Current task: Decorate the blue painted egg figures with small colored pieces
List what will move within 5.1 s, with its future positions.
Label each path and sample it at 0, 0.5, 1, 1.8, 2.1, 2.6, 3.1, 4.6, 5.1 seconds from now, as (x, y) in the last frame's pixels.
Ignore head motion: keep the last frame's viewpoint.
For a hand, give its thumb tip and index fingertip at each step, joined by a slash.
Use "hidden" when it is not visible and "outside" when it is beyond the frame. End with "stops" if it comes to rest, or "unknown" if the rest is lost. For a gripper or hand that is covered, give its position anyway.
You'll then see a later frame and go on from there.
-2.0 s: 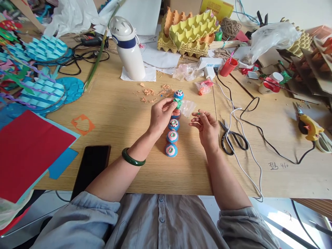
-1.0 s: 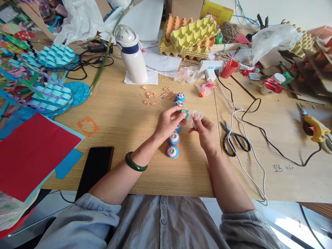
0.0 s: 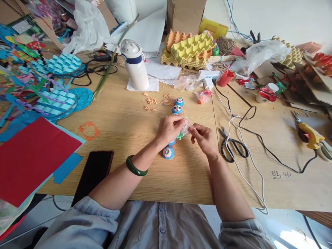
clear plastic bag of green clay: (183, 131) (182, 133) (178, 134) (194, 96) stops
left hand: (188, 118)/(183, 127) (188, 122)/(183, 129) (176, 119)/(175, 129) (162, 126)/(168, 121) (162, 125)/(168, 120) (178, 132)/(179, 128) (176, 130)/(177, 129) (164, 122)/(165, 122) (160, 121)/(163, 123)
right hand: (188, 126)/(190, 135) (187, 128)/(190, 136) (185, 126)/(190, 136) (208, 102)/(210, 103) (188, 117)/(190, 119) (178, 130)/(180, 131) (177, 132)/(177, 129) (179, 128)/(180, 128) (181, 126)/(183, 134)

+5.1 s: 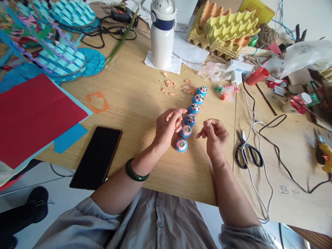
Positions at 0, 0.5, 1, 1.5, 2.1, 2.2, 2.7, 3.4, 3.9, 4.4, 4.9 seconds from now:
small piece of green clay: hidden hidden hidden (182, 126) (181, 126) (181, 127) (180, 125) (177, 122) (173, 122) (174, 119) (174, 117)
left hand: (183, 110)/(186, 112) (187, 116)/(191, 115) (201, 127)/(203, 126) (197, 120)/(200, 122) (198, 123)/(199, 125) (198, 121)/(200, 122) (198, 124)/(200, 125) (184, 109)/(183, 115) (178, 113)/(182, 109) (176, 109)/(180, 105) (176, 104)/(182, 105)
right hand: (208, 121)/(205, 130) (209, 120)/(205, 130) (203, 124)/(198, 134) (204, 123)/(200, 131) (201, 123)/(199, 130) (202, 123)/(200, 129) (203, 122)/(198, 131) (202, 122)/(201, 123) (203, 121)/(201, 123) (202, 121)/(201, 123) (206, 120)/(201, 125)

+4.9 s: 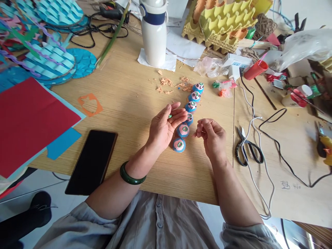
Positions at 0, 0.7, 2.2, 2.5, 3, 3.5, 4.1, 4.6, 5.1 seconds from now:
small piece of green clay: (170, 116) hidden hidden hidden (197, 126) (188, 125) (177, 124) stops
left hand: (171, 103)/(178, 104) (178, 109)/(181, 105) (189, 115)/(191, 112) (188, 112)/(190, 113) (201, 129)/(200, 125) (198, 125)/(198, 126) (194, 121)/(195, 119) stops
right hand: (202, 118)/(198, 124) (203, 119)/(199, 125) (204, 119)/(200, 129) (207, 118)/(200, 127) (204, 119)/(201, 135) (201, 121)/(198, 131) (202, 120)/(200, 126) (199, 122)/(197, 126) (202, 120)/(195, 127)

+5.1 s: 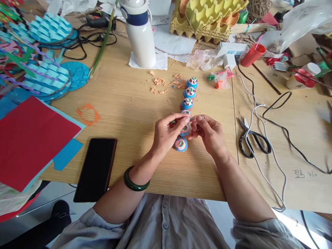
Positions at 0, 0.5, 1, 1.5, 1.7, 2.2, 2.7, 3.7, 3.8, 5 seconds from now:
left hand: (192, 118)/(190, 117) (194, 119)/(191, 119) (194, 117)/(190, 128) (195, 119)/(190, 126) (193, 117)/(189, 124) (191, 117)/(189, 126) (193, 121)/(194, 117) (193, 118)/(190, 119) (192, 119)/(190, 118) (184, 112)/(186, 117)
right hand: (197, 115)/(192, 124) (193, 118)/(194, 119) (192, 119)/(192, 119) (192, 119)/(189, 119) (195, 116)/(191, 118) (191, 119)/(191, 125) (195, 118)/(193, 126) (196, 115)/(192, 128) (194, 118)/(192, 127) (192, 118)/(194, 123)

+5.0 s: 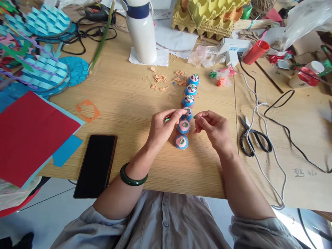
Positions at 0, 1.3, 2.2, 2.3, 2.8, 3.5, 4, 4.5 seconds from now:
small piece of green clay: hidden (172, 121) hidden hidden hidden hidden (177, 117) (190, 124)
left hand: (185, 109)/(188, 114) (187, 127)/(187, 120) (191, 126)/(188, 117) (190, 125)/(188, 117) (189, 123)/(188, 118) (191, 124)/(188, 118) (173, 94)/(189, 101) (190, 108)/(205, 107)
right hand: (194, 115)/(195, 120) (196, 117)/(197, 119) (192, 124)/(193, 125) (192, 124)/(192, 125) (193, 123)/(195, 121) (193, 120)/(195, 122) (207, 116)/(206, 115) (193, 126)/(191, 121)

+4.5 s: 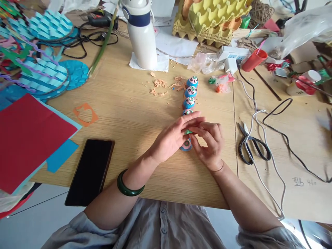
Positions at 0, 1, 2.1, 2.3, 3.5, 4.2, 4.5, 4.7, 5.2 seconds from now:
left hand: (187, 117)/(203, 115) (196, 130)/(194, 127) (194, 129)/(193, 129) (195, 130)/(193, 128) (179, 117)/(182, 117) (187, 122)/(187, 121) (198, 133)/(197, 131) (199, 134)/(197, 137) (191, 125)/(193, 123)
right hand: (191, 133)/(188, 128) (193, 133)/(191, 131) (192, 133)/(191, 130) (192, 133)/(191, 132) (201, 123)/(201, 134) (199, 123)/(200, 139) (199, 126)/(198, 143) (200, 127)/(196, 142) (199, 126)/(198, 129)

